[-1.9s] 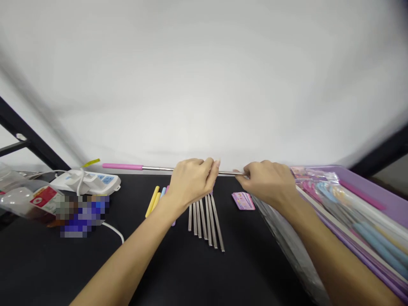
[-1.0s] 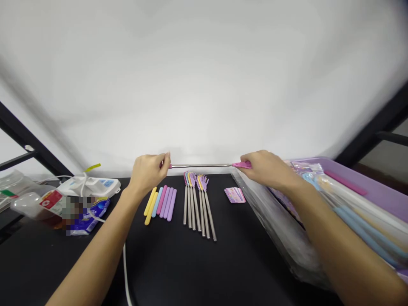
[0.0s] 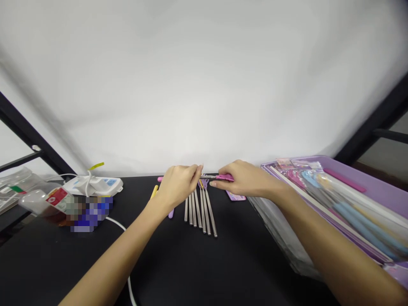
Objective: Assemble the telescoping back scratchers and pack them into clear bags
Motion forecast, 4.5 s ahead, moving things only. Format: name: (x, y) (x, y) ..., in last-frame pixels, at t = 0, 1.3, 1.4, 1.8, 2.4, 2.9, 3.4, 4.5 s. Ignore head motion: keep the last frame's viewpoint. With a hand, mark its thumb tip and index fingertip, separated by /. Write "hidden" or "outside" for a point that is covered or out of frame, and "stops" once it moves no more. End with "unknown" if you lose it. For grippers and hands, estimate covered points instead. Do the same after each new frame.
pink telescoping back scratcher: (201, 177) (217, 184) (217, 183) (210, 178) (199, 179) (196, 178) (196, 183) (198, 176)
clear plastic bag: hidden hidden hidden (274, 202) (255, 181) (233, 173) (229, 154) (223, 148)
left hand: (202, 168)/(194, 181) (214, 186)/(211, 191) (214, 184)/(210, 190) (206, 182)/(207, 184) (190, 181)/(196, 182) (189, 180)/(192, 181) (188, 185)/(191, 186) (194, 178)/(195, 180)
right hand: (212, 183)/(232, 187) (268, 197)/(261, 193) (272, 192)/(263, 188) (257, 162)/(258, 164) (234, 155)/(239, 158) (223, 165)/(222, 170) (230, 148)/(237, 148) (230, 149)/(235, 146)

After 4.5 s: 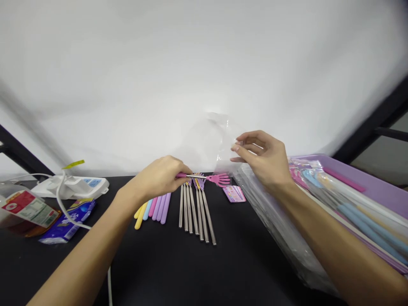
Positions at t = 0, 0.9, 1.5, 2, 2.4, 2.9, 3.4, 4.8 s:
pink telescoping back scratcher: (194, 177) (193, 172) (195, 165) (199, 161) (204, 167) (206, 164) (228, 167) (234, 161)
clear plastic bag: (224, 144) (228, 153) (238, 156) (242, 154) (237, 156) (238, 159) (256, 151) (237, 160)
left hand: (190, 179)/(190, 181) (189, 173)/(190, 175) (186, 167)/(191, 167) (191, 165)/(194, 165) (199, 171)/(203, 169) (201, 171)/(206, 165) (204, 193)/(206, 183) (208, 176)/(197, 166)
right hand: (232, 146)/(238, 143) (222, 169)/(216, 168) (225, 157)/(223, 161) (229, 149)/(226, 153) (226, 152)/(224, 157) (224, 152)/(222, 160) (243, 142)/(244, 148) (220, 155)/(221, 155)

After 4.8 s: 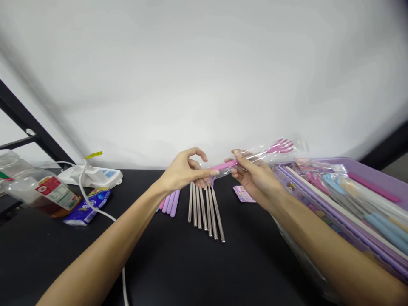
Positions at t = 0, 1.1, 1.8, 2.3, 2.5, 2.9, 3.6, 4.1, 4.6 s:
pink telescoping back scratcher: (249, 158) (239, 166) (242, 162) (235, 164) (229, 195) (233, 222) (233, 248) stops
clear plastic bag: (252, 158) (239, 166) (242, 163) (236, 166) (230, 206) (233, 224) (233, 246) stops
small pink label card: (244, 194) (244, 194) (244, 194) (244, 194) (244, 194) (244, 194) (244, 194) (244, 191) (245, 180)
left hand: (221, 172)/(209, 162) (219, 212)/(236, 188) (230, 196)/(228, 171) (225, 204)/(219, 188) (219, 158)/(211, 146) (222, 175)/(218, 153) (228, 199)/(228, 164) stops
right hand: (234, 152)/(234, 152) (229, 162)/(228, 154) (226, 162)/(224, 150) (235, 152)/(232, 157) (219, 177)/(225, 183) (224, 195)/(235, 204) (245, 200)/(235, 186) (243, 202)/(232, 184) (242, 190)/(230, 172)

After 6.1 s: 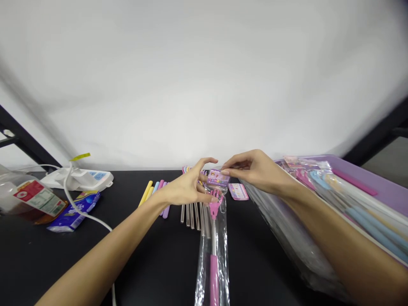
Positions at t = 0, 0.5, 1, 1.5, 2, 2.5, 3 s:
pink telescoping back scratcher: (214, 253) (214, 250) (232, 211) (345, 170) (360, 213) hidden hidden
clear plastic bag: (213, 248) (212, 246) (235, 216) (345, 170) (360, 213) hidden hidden
small pink label card: (218, 178) (213, 175) (196, 148) (330, 115) (358, 160) hidden hidden
left hand: (217, 201)/(219, 163) (218, 195)/(216, 159) (209, 162)/(194, 142) (290, 173)/(285, 157) (308, 198)/(308, 190) (292, 198)/(291, 182) (276, 200)/(277, 195)
right hand: (223, 173)/(221, 174) (223, 178)/(221, 178) (226, 180)/(234, 177) (336, 171)/(333, 157) (342, 195)/(330, 194) (313, 191)/(306, 193) (304, 186)/(300, 189)

